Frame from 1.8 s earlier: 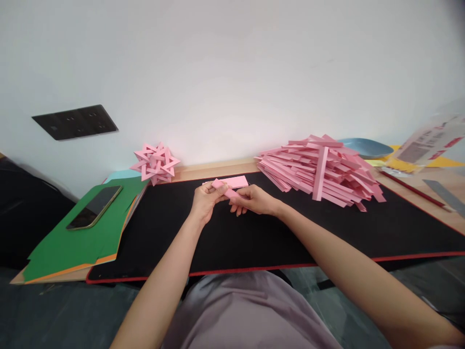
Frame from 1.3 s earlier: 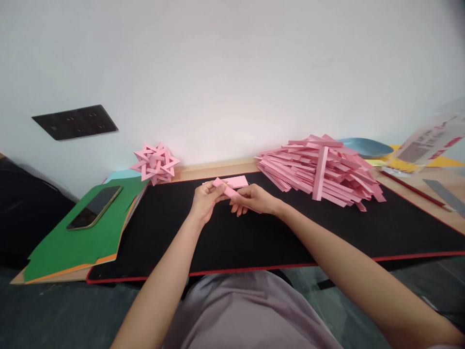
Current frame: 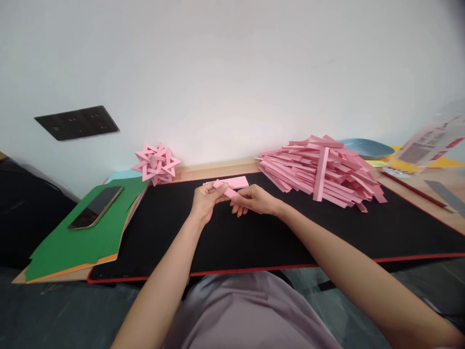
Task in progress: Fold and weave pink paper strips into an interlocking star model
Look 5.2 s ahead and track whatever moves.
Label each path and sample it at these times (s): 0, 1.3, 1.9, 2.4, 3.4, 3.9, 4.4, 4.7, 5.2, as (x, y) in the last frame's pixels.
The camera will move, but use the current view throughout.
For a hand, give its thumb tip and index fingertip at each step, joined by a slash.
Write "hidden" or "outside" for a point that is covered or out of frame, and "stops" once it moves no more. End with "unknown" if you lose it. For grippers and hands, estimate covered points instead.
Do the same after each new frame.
pink paper strip: (231, 193) (233, 194) (233, 194) (235, 196) (239, 199) (240, 199) (240, 198) (239, 198) (229, 193)
left hand: (228, 186)/(228, 184) (223, 183)/(225, 181) (224, 183)/(225, 182) (224, 183)/(226, 183) (230, 186)/(231, 186) (232, 186)/(229, 190) (232, 187)/(229, 191) (236, 195)/(230, 194) (224, 185)/(218, 185)

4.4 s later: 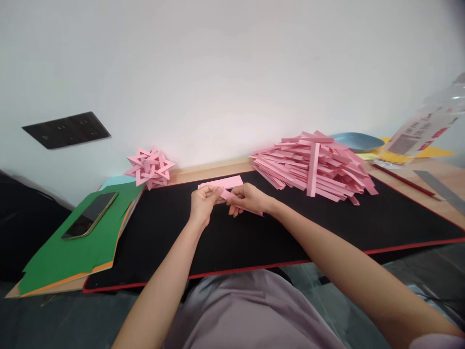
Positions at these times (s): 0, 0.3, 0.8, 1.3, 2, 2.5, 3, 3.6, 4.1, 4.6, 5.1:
pink paper strip: (234, 199) (233, 199) (224, 193) (222, 190) (220, 190) (219, 191) (218, 191) (218, 191) (218, 191) (220, 192) (216, 190)
left hand: (225, 188)/(223, 191) (230, 195)/(224, 194) (218, 186)/(212, 186) (226, 190)/(224, 190) (221, 186)/(219, 188) (225, 191)/(221, 189) (224, 191)/(221, 189) (225, 191)/(221, 189) (227, 191)/(222, 190) (229, 193)/(225, 193) (224, 191)/(219, 189)

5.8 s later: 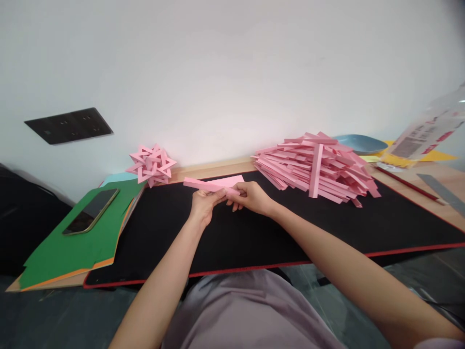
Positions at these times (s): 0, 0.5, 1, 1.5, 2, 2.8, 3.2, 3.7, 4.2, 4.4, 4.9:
pink paper strip: (212, 187) (212, 188) (213, 187) (213, 186) (213, 186) (220, 189) (225, 191) (227, 192) (224, 189) stops
left hand: (227, 190)/(224, 189) (228, 190)/(225, 190) (228, 191)/(224, 189) (229, 191)/(224, 189) (228, 191)/(222, 188) (222, 186)/(220, 189) (226, 187)/(222, 193) (230, 189)/(226, 195) (220, 181)/(220, 191) (216, 182)/(214, 188) (225, 190)/(218, 185)

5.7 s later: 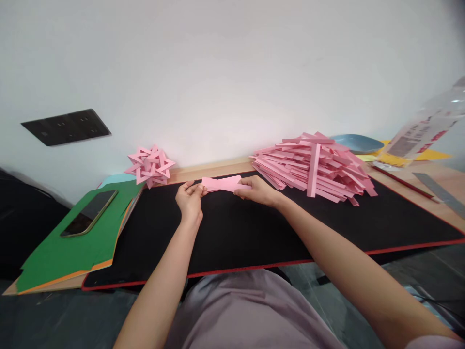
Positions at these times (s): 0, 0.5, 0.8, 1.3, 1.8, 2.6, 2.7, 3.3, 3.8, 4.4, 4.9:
pink paper strip: (225, 185) (221, 186) (222, 186) (221, 188) (219, 187) (214, 184) (216, 185) (221, 188) (224, 185) (225, 190) (225, 191)
left hand: (203, 184)/(193, 182) (195, 185)/(187, 184) (202, 185)/(198, 180) (225, 191)/(217, 188) (219, 187)/(213, 186) (214, 185)/(207, 184) (216, 186)/(210, 184) (219, 183)/(214, 182) stops
right hand: (237, 193)/(241, 197) (236, 195)/(241, 199) (235, 194)/(240, 198) (233, 198)/(236, 200) (231, 197)/(233, 200) (235, 180)/(235, 184) (233, 180)/(231, 188) (227, 191)/(231, 200) (232, 184)/(236, 195) (228, 203)/(230, 197) (228, 203)/(231, 197)

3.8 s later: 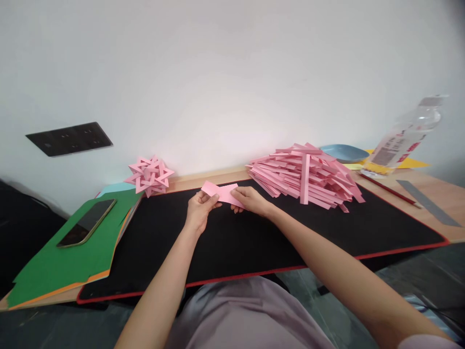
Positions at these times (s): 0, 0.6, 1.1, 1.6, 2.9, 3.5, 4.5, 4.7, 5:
right hand: (229, 192)/(233, 203) (225, 211)/(228, 205) (226, 211)/(229, 205) (225, 207)/(229, 207) stops

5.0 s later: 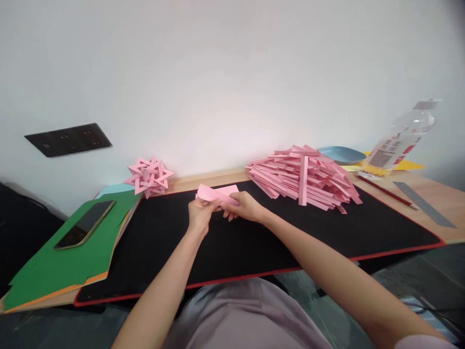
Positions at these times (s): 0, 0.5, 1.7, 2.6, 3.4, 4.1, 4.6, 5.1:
pink paper strip: (218, 197) (211, 193) stops

